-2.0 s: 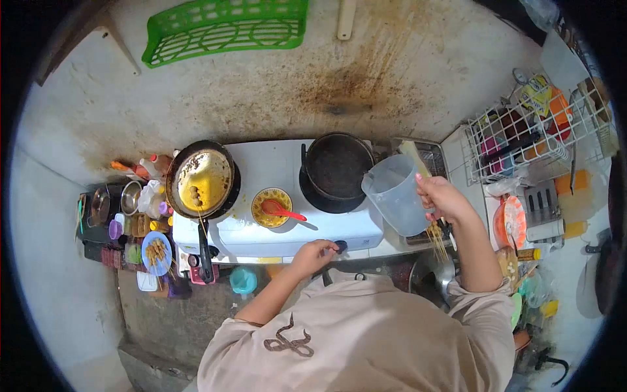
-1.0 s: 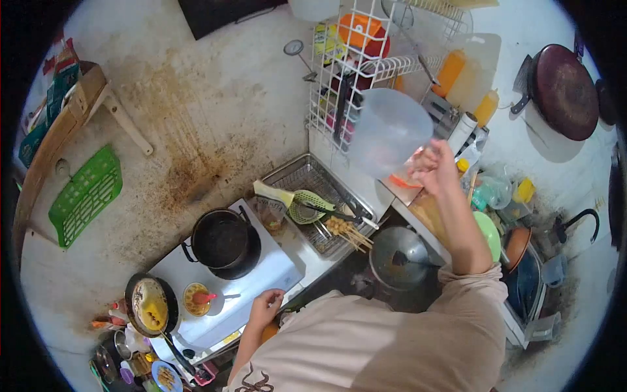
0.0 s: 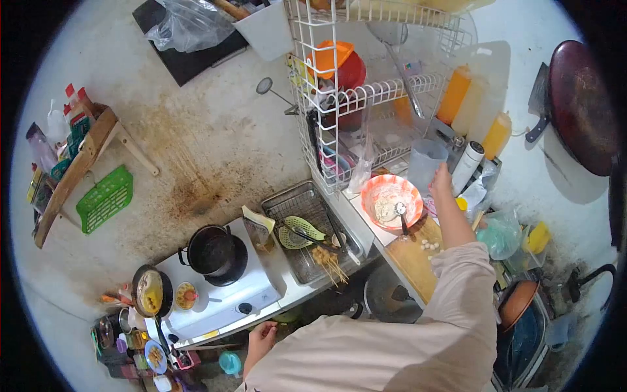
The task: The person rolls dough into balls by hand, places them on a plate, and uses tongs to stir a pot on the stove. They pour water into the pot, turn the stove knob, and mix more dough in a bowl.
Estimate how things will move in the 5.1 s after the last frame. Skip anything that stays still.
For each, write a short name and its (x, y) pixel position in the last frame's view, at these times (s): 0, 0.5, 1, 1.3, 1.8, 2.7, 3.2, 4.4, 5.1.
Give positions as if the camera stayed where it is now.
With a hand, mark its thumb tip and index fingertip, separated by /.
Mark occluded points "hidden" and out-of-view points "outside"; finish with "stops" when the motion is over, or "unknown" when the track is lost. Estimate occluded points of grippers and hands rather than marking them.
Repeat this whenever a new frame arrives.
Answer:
left hand: (274, 328)/(275, 326) (271, 330)/(273, 326) (230, 342)/(229, 338) (205, 362)/(204, 358) (198, 359)/(197, 355) (200, 357)/(200, 354) (195, 362)/(195, 358) (219, 350)/(221, 350) (353, 292)/(356, 291)
right hand: (441, 161)/(438, 170) (437, 174)/(444, 177) (259, 315)/(261, 310) (245, 310)/(248, 310) (243, 313)/(245, 312) (251, 315)/(255, 308) (245, 316)/(249, 314) (287, 297)/(290, 299) (474, 263)/(473, 258)

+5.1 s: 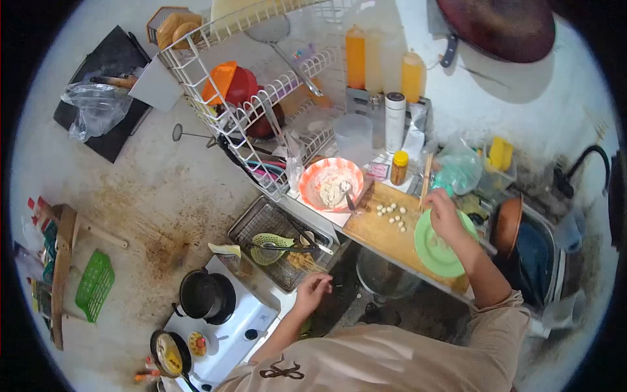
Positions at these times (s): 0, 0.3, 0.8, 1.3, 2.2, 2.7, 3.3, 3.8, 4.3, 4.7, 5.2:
clear plastic bag of flour: (295, 169) (295, 169) (295, 167) (283, 172) (344, 169) (350, 172) (351, 173) (348, 172) (345, 174) (343, 175) (344, 169)
left hand: (325, 282)/(327, 281) (302, 222)/(305, 229) (293, 163)/(285, 165) (276, 167)/(272, 165) (311, 153)/(317, 149) (323, 168)/(323, 170) stops
right hand: (432, 207)/(428, 203) (399, 196)/(405, 198) (421, 229)/(417, 229) (438, 240)/(439, 245) (354, 162)/(354, 155) (351, 173)/(359, 154) (348, 177)/(351, 157) (347, 174)/(350, 155) (347, 174)/(350, 154) (343, 176)/(346, 156) (342, 173)/(345, 154)

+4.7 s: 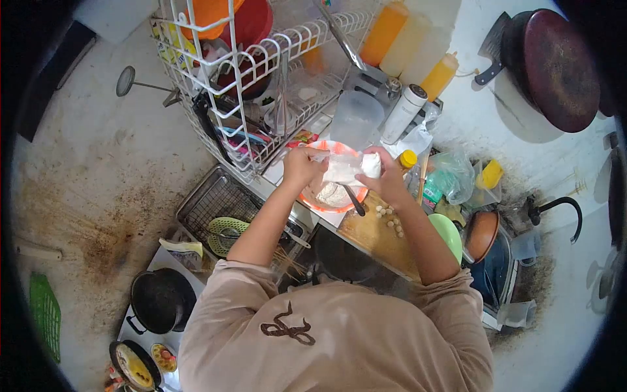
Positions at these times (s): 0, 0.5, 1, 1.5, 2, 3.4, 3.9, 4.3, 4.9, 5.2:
clear plastic bag of flour: (348, 168) (352, 161) (349, 165) (355, 163) (376, 149) (280, 174) (273, 160) (286, 156) stops
orange and white bowl: (332, 180) (332, 180) (332, 180) (332, 180) (332, 180) (332, 180) (332, 180) (328, 176) (351, 181) (348, 207)
metal spoon with black handle: (353, 199) (353, 199) (353, 199) (353, 199) (353, 199) hidden hidden (357, 195) (399, 191) (406, 248)
left hand: (325, 160)/(322, 152) (328, 161)/(323, 152) (325, 158)/(320, 152) (332, 155)/(326, 151) (378, 118)/(365, 115) (261, 145)/(256, 152) (264, 150)/(261, 153) (294, 181)/(281, 173) (316, 202)/(313, 175) (308, 227)/(303, 199)
right hand: (360, 175)/(369, 152) (362, 173)/(371, 150) (357, 176)/(364, 152) (364, 176)/(374, 152) (394, 161)/(372, 162) (300, 145)/(296, 141) (284, 139)/(282, 136) (341, 189)/(352, 183) (385, 194)/(387, 183) (405, 217)/(404, 201)

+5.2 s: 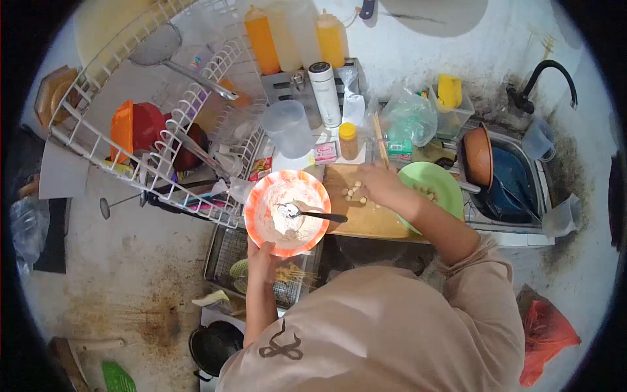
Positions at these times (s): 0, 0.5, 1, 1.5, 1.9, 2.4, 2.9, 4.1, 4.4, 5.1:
orange and white bowl: (287, 213) (284, 230) (299, 227) (298, 231) (297, 236) (292, 239) (267, 252) (285, 272) (289, 261) (317, 225)
metal spoon with black handle: (312, 214) (312, 214) (312, 214) (312, 214) (312, 214) (312, 214) (312, 214) (312, 214) (312, 214) (312, 230)
cluster of small dough balls: (357, 193) (356, 189) (361, 194) (361, 186) (363, 185) (353, 187) hidden (367, 191) (367, 183) (367, 183)
left hand: (271, 243)/(260, 222) (273, 262)/(260, 241) (285, 259)/(270, 237) (286, 264)/(270, 241) (285, 267)/(269, 245) (283, 269)/(265, 250) (269, 282)/(250, 266) (287, 303)/(262, 288) (288, 292)/(264, 276) (306, 257)/(279, 231)
right hand: (361, 189)/(354, 175) (354, 192)/(352, 185) (366, 190)/(362, 182) (363, 208)/(362, 193) (365, 200)/(361, 192) (351, 196)/(355, 178) (355, 190)/(351, 182) (365, 186)/(353, 179) (362, 179)/(353, 174) (338, 224)/(336, 221)

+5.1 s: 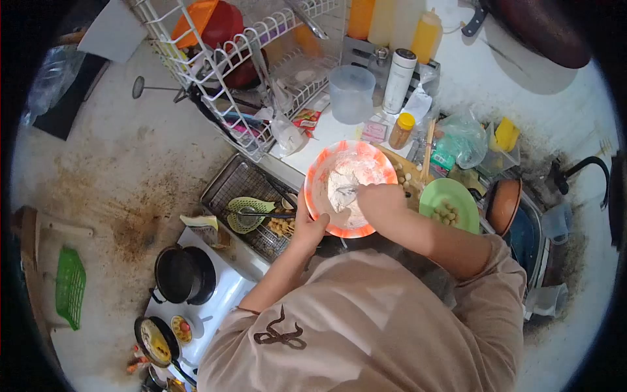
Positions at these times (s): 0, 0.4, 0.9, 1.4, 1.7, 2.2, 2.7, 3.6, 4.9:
orange and white bowl: (350, 189) (339, 180) (323, 173) (320, 176) (329, 172) (334, 173) (334, 178) (341, 178) (328, 157)
metal spoon with black handle: (350, 190) (353, 162) hidden hidden hidden hidden (351, 142) stops
left hand: (323, 216)/(309, 180) (311, 206)/(300, 167) (293, 198)/(280, 163) (288, 199)/(278, 164) (297, 197)/(285, 162) (306, 197)/(292, 162) (306, 203)/(290, 167) (316, 206)/(300, 169) (311, 186)/(296, 154)
right hand: (368, 198)/(367, 195) (364, 173)/(363, 173) (320, 180)/(298, 167) (318, 181)/(308, 179) (328, 178)/(328, 179) (329, 188)/(318, 175) (322, 211)/(305, 191) (338, 186)/(328, 173) (328, 154)/(334, 150)

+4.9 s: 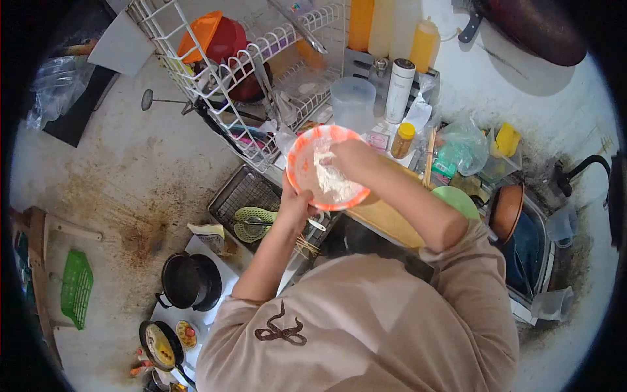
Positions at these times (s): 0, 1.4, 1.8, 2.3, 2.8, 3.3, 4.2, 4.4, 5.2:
orange and white bowl: (330, 168) (334, 158) stops
metal spoon with black handle: (353, 152) (353, 152) (353, 152) (343, 152) hidden hidden (374, 148) stops
small piece of white dough: hidden hidden hidden (308, 166) (324, 152) (325, 155) (323, 159) (324, 156) (325, 144)
left hand: (313, 196)/(299, 166) (331, 189)/(296, 160) (327, 188)/(296, 162) (312, 173)/(307, 155) (321, 159)/(321, 145) (320, 161)/(319, 149) (305, 131)/(331, 128) (306, 134)/(330, 126) (298, 129)/(326, 111)
right hand: (329, 165)/(336, 161) (347, 170)/(345, 170) (342, 174)/(337, 172) (336, 155)/(336, 150) (339, 138)/(335, 147) (352, 129)/(344, 136) (326, 162)/(329, 132) (327, 153)/(329, 121) (314, 151)/(319, 112)

